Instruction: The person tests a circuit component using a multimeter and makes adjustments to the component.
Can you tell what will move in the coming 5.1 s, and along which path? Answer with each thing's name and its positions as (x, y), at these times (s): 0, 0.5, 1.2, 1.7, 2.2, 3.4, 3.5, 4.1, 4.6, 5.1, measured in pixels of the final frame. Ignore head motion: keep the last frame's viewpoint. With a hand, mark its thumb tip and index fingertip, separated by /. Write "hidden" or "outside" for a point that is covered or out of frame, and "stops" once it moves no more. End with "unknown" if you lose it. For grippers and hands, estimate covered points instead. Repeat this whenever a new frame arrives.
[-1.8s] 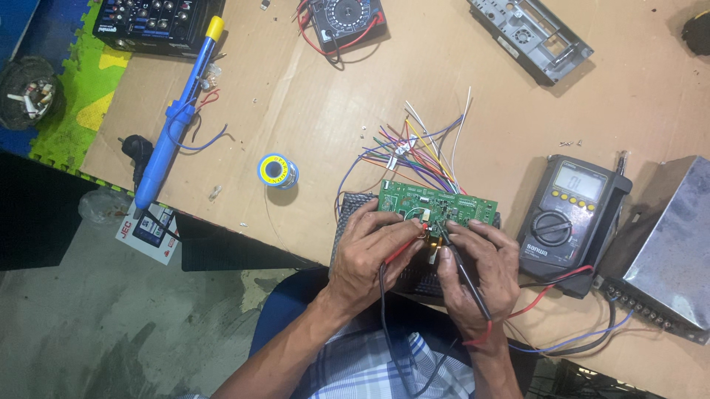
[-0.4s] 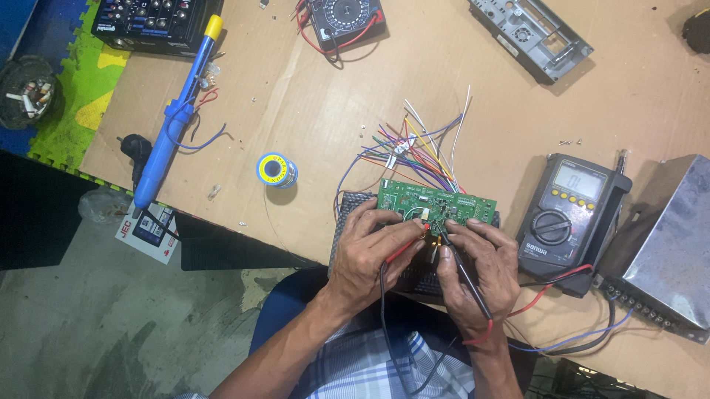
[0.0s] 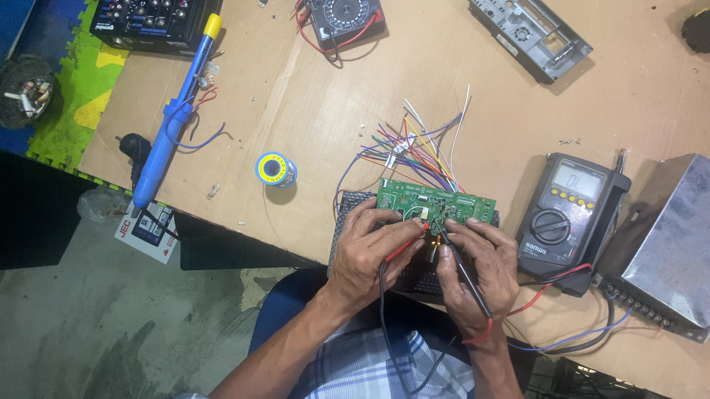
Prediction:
red multimeter probe: (404, 244) (404, 244) (404, 244) (404, 245) (405, 236) (406, 234) (406, 235) (421, 236) (432, 228) (432, 228)
black multimeter probe: (467, 277) (468, 275) (467, 276) (467, 276) (467, 262) (470, 258) (470, 258) (497, 269) (492, 265) (488, 261)
left hand: (420, 238)/(422, 226) (420, 239)/(422, 226) (420, 239)/(422, 226) (419, 239)/(421, 227) (420, 233)/(421, 218) (423, 230)/(423, 214) (423, 230)/(423, 214) (442, 233)/(438, 218) (450, 220)/(450, 211) (449, 219)/(451, 210)
right hand: (447, 246)/(452, 238) (447, 244)/(452, 236) (445, 244)/(450, 236) (446, 243)/(451, 235) (446, 233)/(451, 223) (446, 229)/(450, 221) (446, 230)/(451, 222) (481, 234)/(490, 225) (475, 233)/(480, 223) (469, 230)/(477, 221)

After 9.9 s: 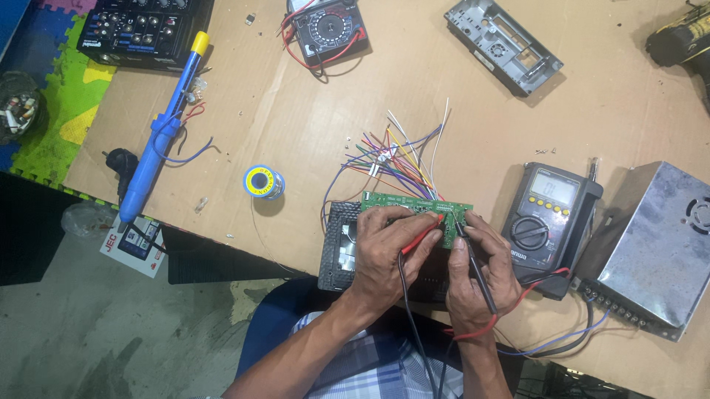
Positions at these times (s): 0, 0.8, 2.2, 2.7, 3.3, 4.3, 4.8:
left hand: (438, 231)/(437, 218) (442, 234)/(442, 222) (441, 232)/(443, 217) (441, 233)/(443, 218) (440, 232)/(441, 218) (450, 232)/(450, 216) (450, 233)/(453, 219)

